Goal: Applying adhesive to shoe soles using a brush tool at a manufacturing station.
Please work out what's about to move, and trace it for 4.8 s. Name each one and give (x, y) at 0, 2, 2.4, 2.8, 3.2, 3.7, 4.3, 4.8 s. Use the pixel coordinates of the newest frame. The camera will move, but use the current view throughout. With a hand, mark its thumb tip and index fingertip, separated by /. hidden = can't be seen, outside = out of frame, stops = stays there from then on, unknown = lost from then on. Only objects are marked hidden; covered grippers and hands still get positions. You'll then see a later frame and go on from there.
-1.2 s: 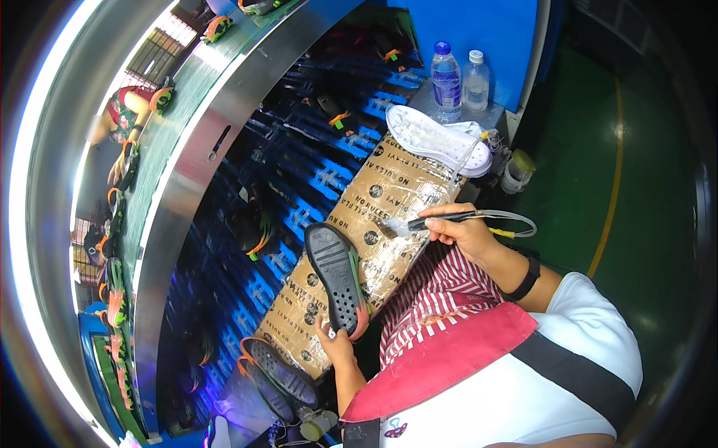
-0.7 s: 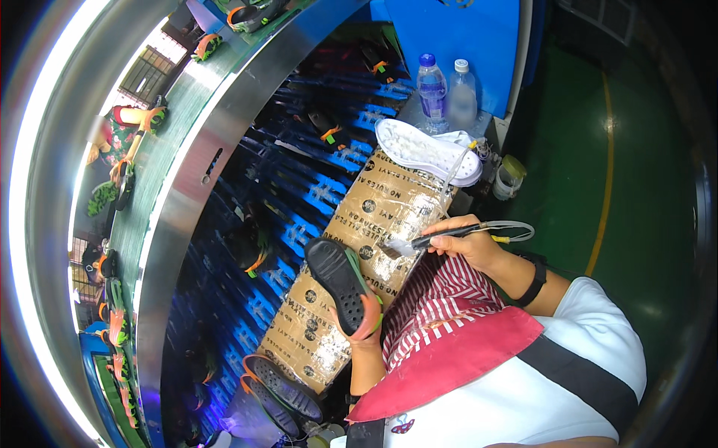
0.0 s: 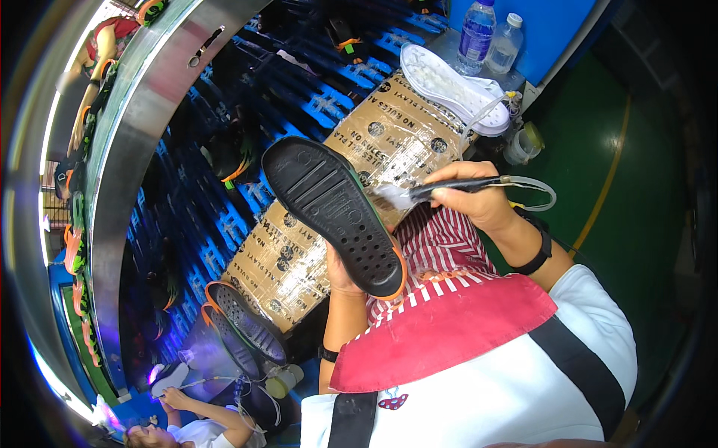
glue brush with feed tube: (440, 187) (380, 269) (395, 254) (396, 273) (396, 276) (406, 273) (400, 282) (410, 274)
black shoe sole with orange and green trim: (334, 215) (311, 202) (296, 212) (275, 212) (276, 199) (366, 191) (393, 217) (372, 214)
left hand: (322, 232)/(362, 209) (306, 234)/(336, 207) (292, 241)/(321, 203) (277, 253)/(311, 206) (282, 250)/(312, 207) (331, 225)/(351, 208) (366, 222)/(381, 217) (342, 216)/(358, 216)
right hand: (437, 194)/(428, 185) (386, 278)/(374, 262) (390, 266)/(382, 254) (394, 288)/(379, 278) (394, 285)/(380, 275) (407, 291)/(389, 283) (401, 289)/(384, 285) (412, 285)/(394, 278)

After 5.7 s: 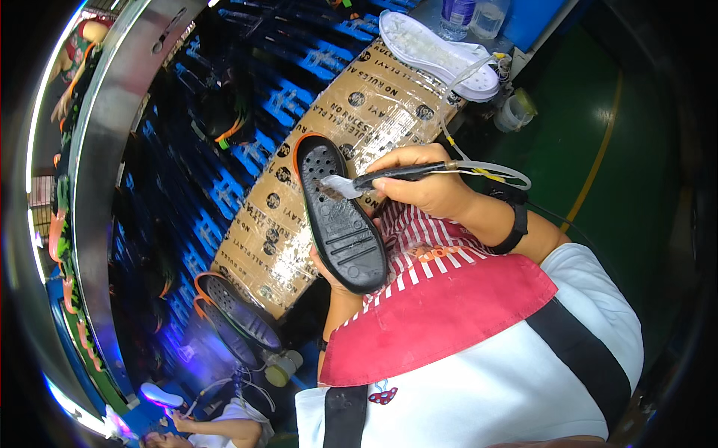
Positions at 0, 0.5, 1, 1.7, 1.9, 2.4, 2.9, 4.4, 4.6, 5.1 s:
glue brush with feed tube: (390, 175) (356, 150) (350, 185) (359, 196) (352, 227) (371, 228) (381, 244) (396, 265) (395, 268) (387, 258)
black shoe sole with orange and green trim: (340, 215) (353, 197) (352, 200) (334, 198) (322, 191) (292, 188) (264, 192) (367, 209) (365, 219) (346, 222)
left hand: (310, 240)/(347, 206) (316, 229)/(359, 192) (317, 230)/(358, 192) (308, 232)/(349, 188) (301, 232)/(340, 185) (285, 238)/(310, 177) (253, 246)/(275, 175) (325, 188)/(343, 192) (326, 192)/(344, 199) (307, 201)/(328, 201)
right hand: (377, 186)/(369, 176) (342, 154)/(342, 140) (338, 184)/(337, 167) (346, 213)/(341, 199) (345, 236)/(336, 224) (360, 252)/(346, 238) (376, 263)/(359, 247) (401, 281)/(381, 278) (397, 281)/(379, 276) (392, 268)/(377, 264)

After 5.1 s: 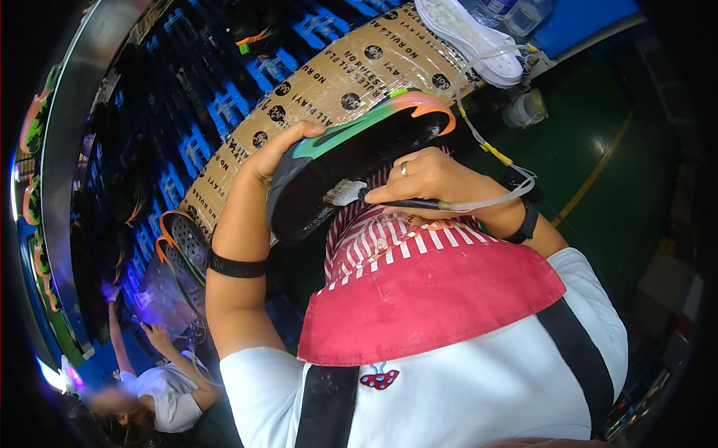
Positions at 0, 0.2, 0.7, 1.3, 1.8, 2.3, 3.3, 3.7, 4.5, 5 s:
glue brush with feed tube: (393, 200) (393, 202) (413, 108) (431, 109) (450, 113) (463, 115) (452, 120) (468, 117) (394, 167) (396, 156)
black shoe sole with orange and green trim: (353, 157) (345, 156) (350, 152) (319, 135) hidden hidden hidden hidden hidden hidden
black shoe sole with orange and green trim: hidden hidden hidden hidden hidden hidden (91, 116) (245, 126) (324, 134) (322, 136)
left hand: (319, 124)/(337, 134) (312, 134)/(337, 142) (308, 145)/(345, 141) (270, 178)/(311, 142) unknown
right hand: (395, 212)/(381, 204) (391, 220)/(375, 203) (402, 116)/(397, 109) (426, 118)/(421, 104) (444, 115)/(437, 101) (452, 120)/(447, 107) (441, 125)/(432, 110) (459, 120)/(449, 107) (383, 167)/(379, 147) (385, 164)/(382, 146)

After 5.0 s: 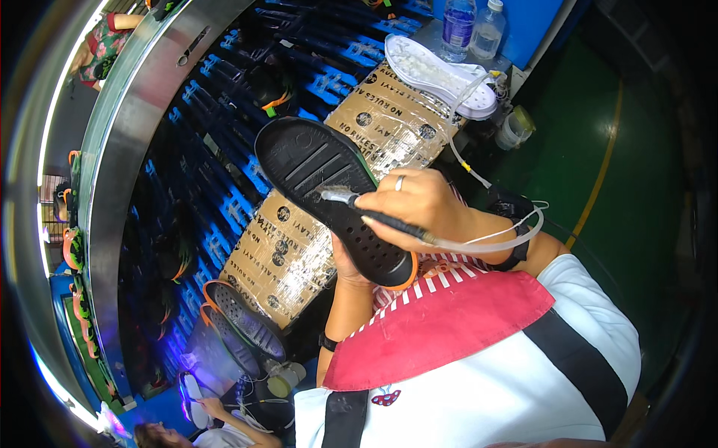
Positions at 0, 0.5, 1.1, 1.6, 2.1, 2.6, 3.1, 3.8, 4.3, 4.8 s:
glue brush with feed tube: (381, 216) (372, 252) (385, 237) (382, 256) (392, 255) (386, 255) (399, 259) (401, 199) (395, 191) (367, 146)
black shoe sole with orange and green trim: (334, 202) (316, 190) (286, 205) (261, 201) (296, 180) (367, 175) (378, 193) (291, 206) (330, 212) (355, 206)
left hand: (324, 226)/(357, 204) (315, 231)/(350, 204) (288, 231)/(323, 189) (265, 241)/(307, 191) (276, 225)/(320, 191) (321, 199)/(344, 199) (341, 201)/(358, 210) (271, 228)/(285, 196) (307, 238)/(338, 209) (328, 243)/(374, 208)
right hand: (375, 224)/(368, 211) (374, 254)/(364, 240) (377, 260)/(365, 247) (378, 274)/(364, 263) (390, 274)/(374, 265) (389, 268)/(372, 260) (399, 270)/(380, 263) (401, 216)/(387, 201) (391, 203)/(379, 191) (352, 151)/(354, 143)

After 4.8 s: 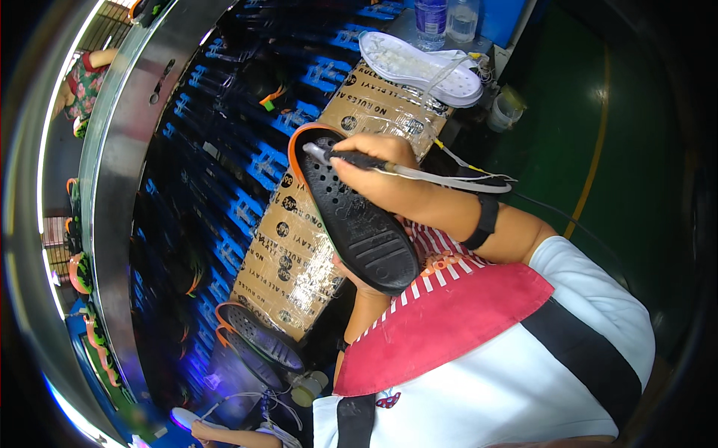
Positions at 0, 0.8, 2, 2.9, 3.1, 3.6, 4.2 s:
glue brush with feed tube: (353, 159) (342, 200) (351, 228) (351, 230) (353, 223) (358, 246) (378, 247)
black shoe sole with orange and green trim: (352, 213) hidden hidden hidden hidden (288, 205) (273, 213)
right hand: (338, 167)/(340, 157) (335, 204)/(337, 196) (345, 241)/(337, 223) (344, 246)/(335, 231) (344, 232)/(339, 214) (351, 257)/(340, 241) (375, 266)/(362, 259)

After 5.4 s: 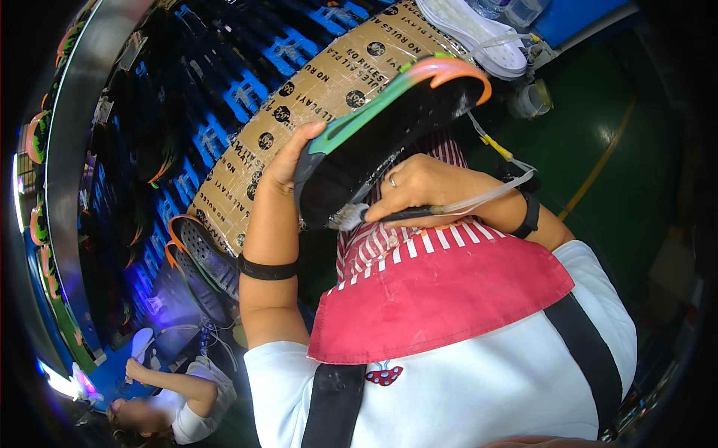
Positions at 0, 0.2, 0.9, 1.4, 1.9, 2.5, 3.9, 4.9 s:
glue brush with feed tube: (393, 214) (396, 203) (398, 195) (417, 113) (410, 123) (421, 117) (409, 96) (416, 111)
black shoe sole with orange and green trim: (379, 137) (381, 144) (353, 151) (356, 158) (312, 130) (245, 128) hidden (97, 17)
left hand: (314, 118)/(345, 117) (328, 116)/(355, 124) (313, 117)/(342, 130) (310, 145)/(346, 140) (264, 157)/(307, 129) (214, 216)/(248, 153) (145, 104)/(110, 90) unknown
right hand: (395, 230)/(377, 219) (397, 225)/(379, 215) (400, 207)/(384, 198) (408, 116)/(402, 113) (402, 136)/(395, 119) (415, 126)/(408, 112) (408, 96)/(404, 86) (418, 113)/(417, 101)

